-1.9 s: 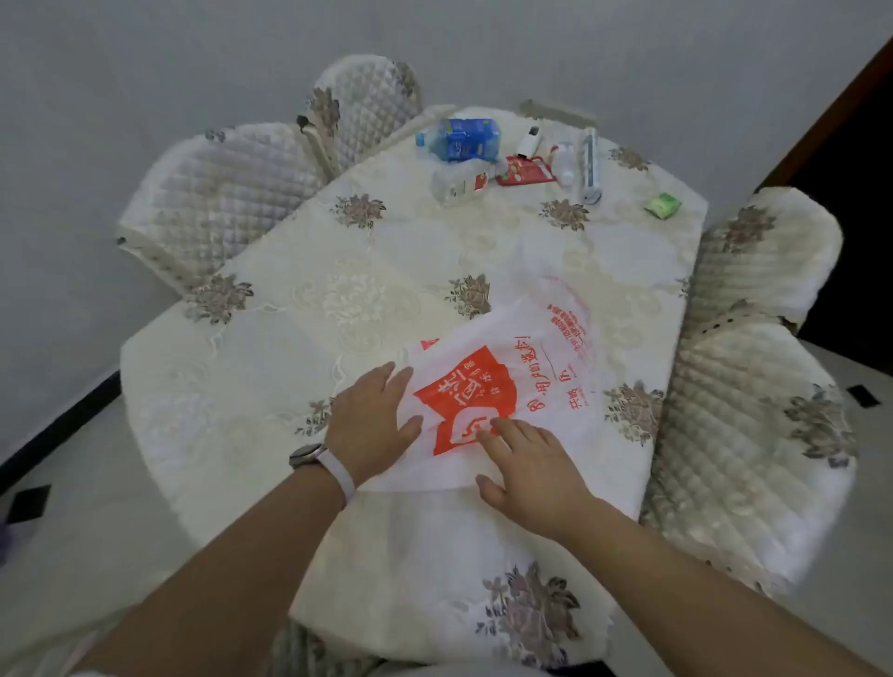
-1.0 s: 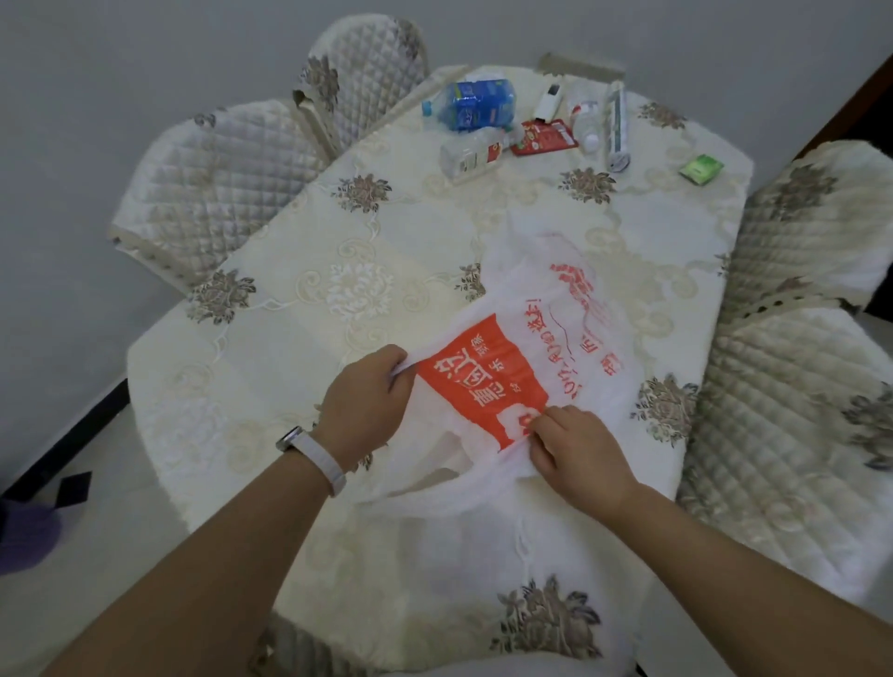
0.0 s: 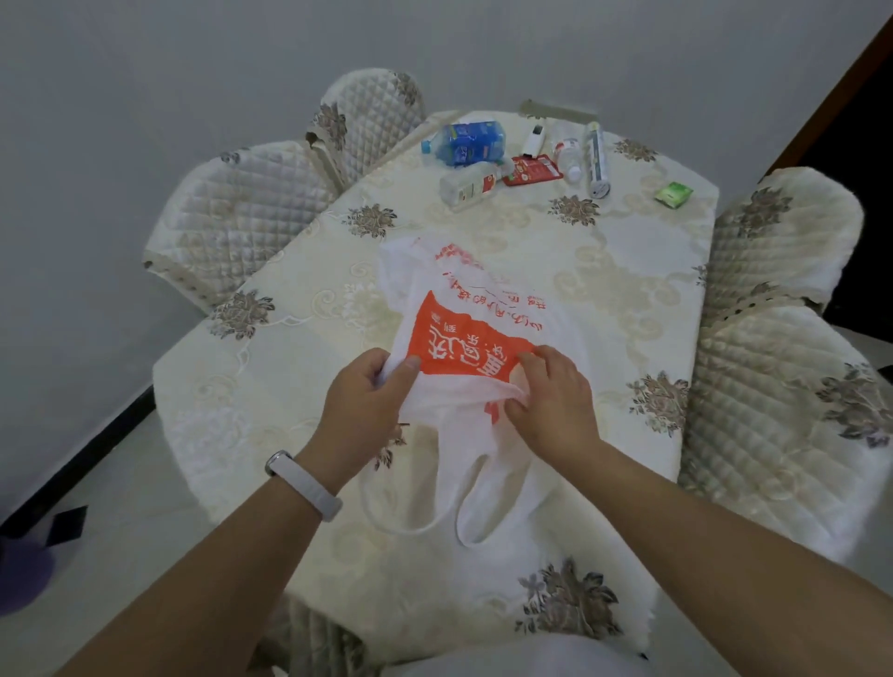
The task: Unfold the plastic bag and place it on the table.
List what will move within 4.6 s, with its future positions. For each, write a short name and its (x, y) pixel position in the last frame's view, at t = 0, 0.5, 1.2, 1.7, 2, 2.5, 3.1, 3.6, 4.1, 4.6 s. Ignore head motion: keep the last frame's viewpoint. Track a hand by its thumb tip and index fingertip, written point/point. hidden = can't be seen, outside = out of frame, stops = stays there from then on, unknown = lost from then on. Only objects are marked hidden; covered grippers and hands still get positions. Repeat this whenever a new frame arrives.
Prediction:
white plastic bag with red print: (474, 370) (467, 394) (563, 458) (573, 482) (577, 484) (521, 442) (524, 433) (500, 425) (485, 444) (498, 436)
left hand: (418, 361)/(392, 388) (397, 381)/(390, 385) (471, 440)/(464, 402) (541, 466)/(532, 469) (499, 396)/(501, 389) (433, 354)/(443, 358) (430, 354)/(427, 350) (557, 524)/(525, 474) (484, 556)/(486, 537) (526, 521)/(518, 499)
right hand: (510, 402)/(521, 364) (548, 375)/(543, 355) (713, 415)/(712, 398) (701, 397)/(694, 395) (661, 404)/(664, 389) (629, 336)/(617, 330) (636, 364)/(634, 366) (636, 342)/(647, 354) (654, 374)/(648, 346) (644, 510)/(631, 485)

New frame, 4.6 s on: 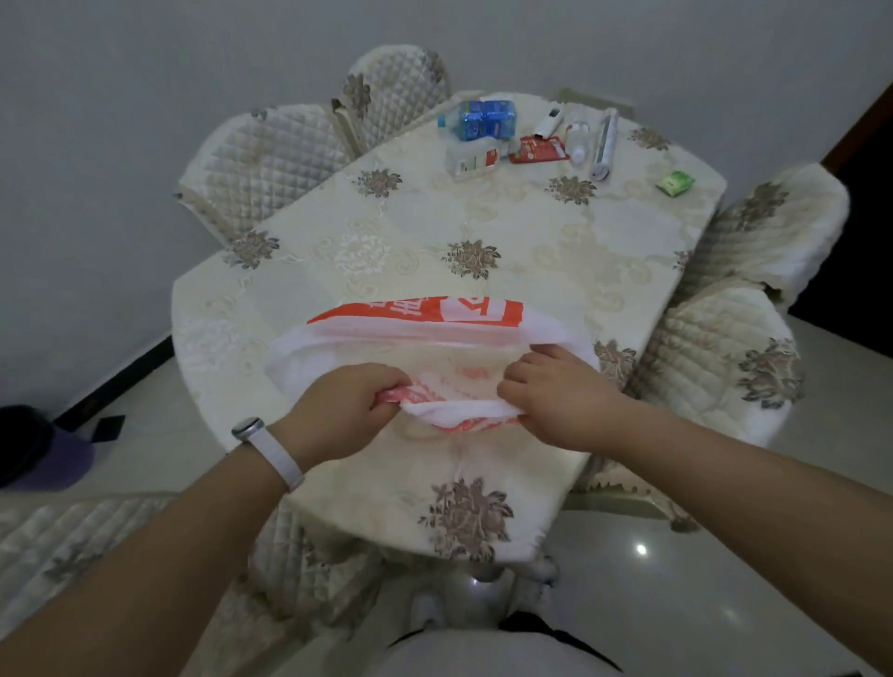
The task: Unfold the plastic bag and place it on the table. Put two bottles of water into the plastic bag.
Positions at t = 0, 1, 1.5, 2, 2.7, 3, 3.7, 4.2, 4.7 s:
white plastic bag with red print: (433, 363) (451, 388) (459, 389) (447, 372) stops
left hand: (398, 394)/(409, 389) (362, 442)/(368, 440) (390, 411)/(383, 419) (439, 417)/(432, 387) (558, 432)/(559, 393) (802, 501)/(801, 452) outside outside outside
right hand: (522, 421)/(515, 398) (563, 417)/(565, 404) (568, 377)/(579, 377) (537, 401)/(538, 364) (642, 444)/(650, 398) outside outside outside outside

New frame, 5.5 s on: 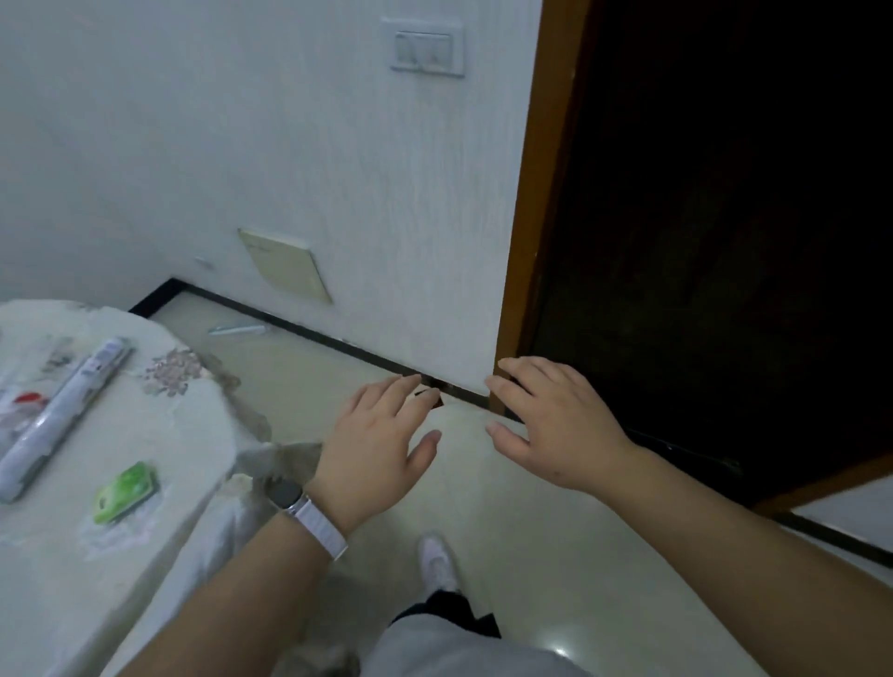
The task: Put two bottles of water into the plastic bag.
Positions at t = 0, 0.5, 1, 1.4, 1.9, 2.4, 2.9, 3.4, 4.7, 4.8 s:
clear bottle with red and white label: (31, 398) (31, 398) (31, 398) (31, 398) (31, 398) (31, 398) (31, 398) (31, 398) (6, 382) (12, 373)
left hand: (431, 434)/(427, 396) (345, 284)/(338, 261) (285, 213)/(270, 202) (202, 233)/(182, 232) (66, 265)/(44, 268) outside outside outside outside outside
right hand: (490, 421)/(489, 380) (391, 267)/(394, 250) (319, 190)/(314, 186) (245, 200)/(233, 198) (105, 216)/(96, 217) outside outside outside outside outside

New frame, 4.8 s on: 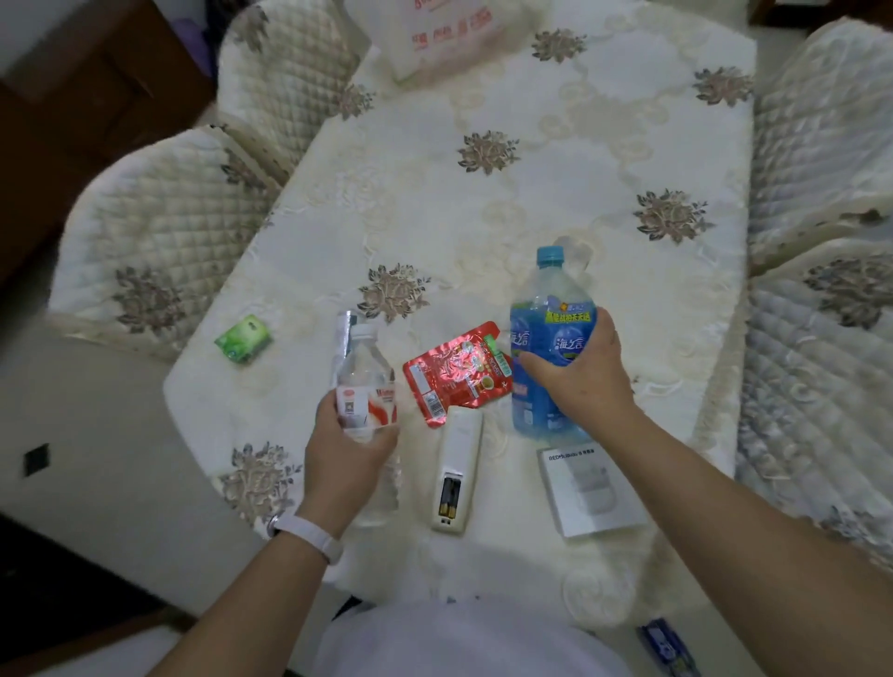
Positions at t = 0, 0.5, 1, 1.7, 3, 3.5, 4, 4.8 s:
blue-label bottle with blue cap: (553, 349) (340, 388) (0, 429) outside (23, 87) outside outside outside
clear bottle with red and white label: (367, 416) (182, 461) outside outside outside outside outside outside
left hand: (397, 426)/(364, 397) (200, 471)/(161, 435) outside outside outside outside outside outside
right hand: (519, 357)/(572, 313) (300, 420)/(334, 355) outside outside outside/(15, 55) outside outside outside

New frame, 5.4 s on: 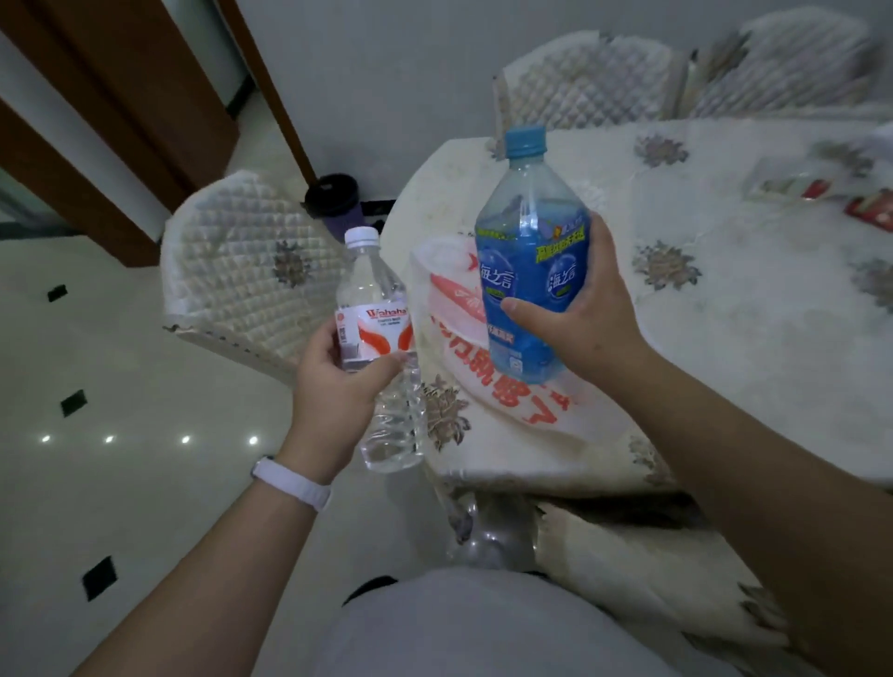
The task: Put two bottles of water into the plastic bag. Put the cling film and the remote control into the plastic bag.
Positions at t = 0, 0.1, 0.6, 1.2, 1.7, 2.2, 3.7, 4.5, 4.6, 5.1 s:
blue-label bottle with blue cap: (532, 261) (547, 260) (534, 216) (528, 294) (526, 331) (517, 317) (527, 670) hidden hidden hidden
clear bottle with red and white label: (378, 348) (406, 316) (493, 202) (491, 285) (478, 339) (470, 333) hidden hidden hidden hidden
left hand: (402, 356)/(376, 325) (424, 324)/(403, 292) (504, 226)/(483, 182) (482, 307)/(496, 271) (450, 345)/(491, 317) (458, 336)/(484, 319) outside unknown
right hand: (504, 303)/(559, 217) (517, 303)/(578, 217) (527, 292)/(598, 219) (527, 367)/(583, 309) (523, 387)/(560, 331) (526, 370)/(552, 349) outside unknown

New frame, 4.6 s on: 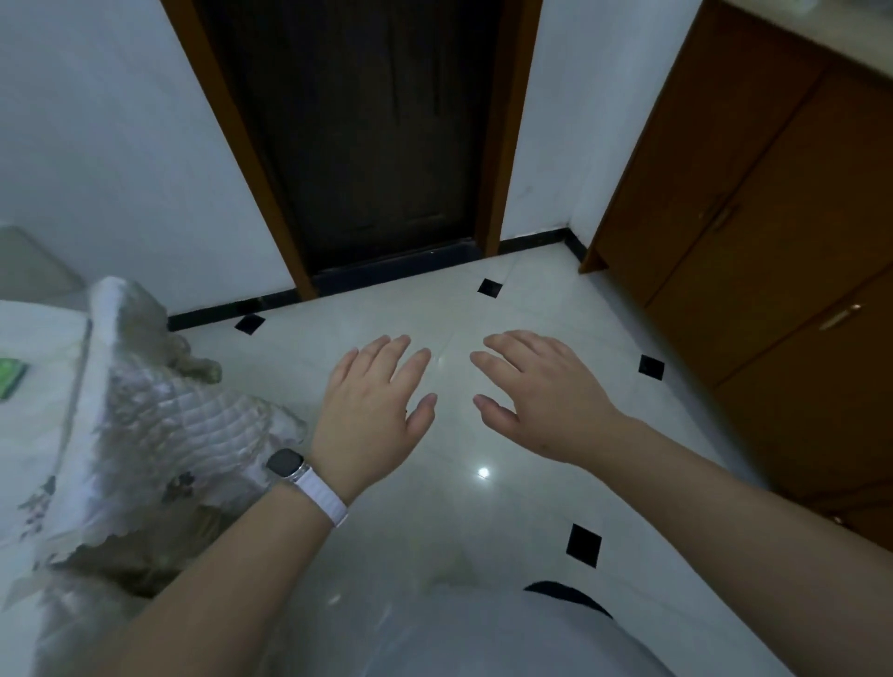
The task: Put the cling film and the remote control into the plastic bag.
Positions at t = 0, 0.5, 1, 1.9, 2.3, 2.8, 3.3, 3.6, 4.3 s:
left hand: (426, 397)/(415, 357) (378, 241)/(360, 218) (295, 180)/(272, 166) (86, 152)/(61, 144) outside outside outside outside outside
right hand: (482, 397)/(484, 360) (428, 229)/(424, 217) (353, 151)/(343, 143) (120, 111)/(116, 112) (18, 103)/(5, 108) outside outside outside outside

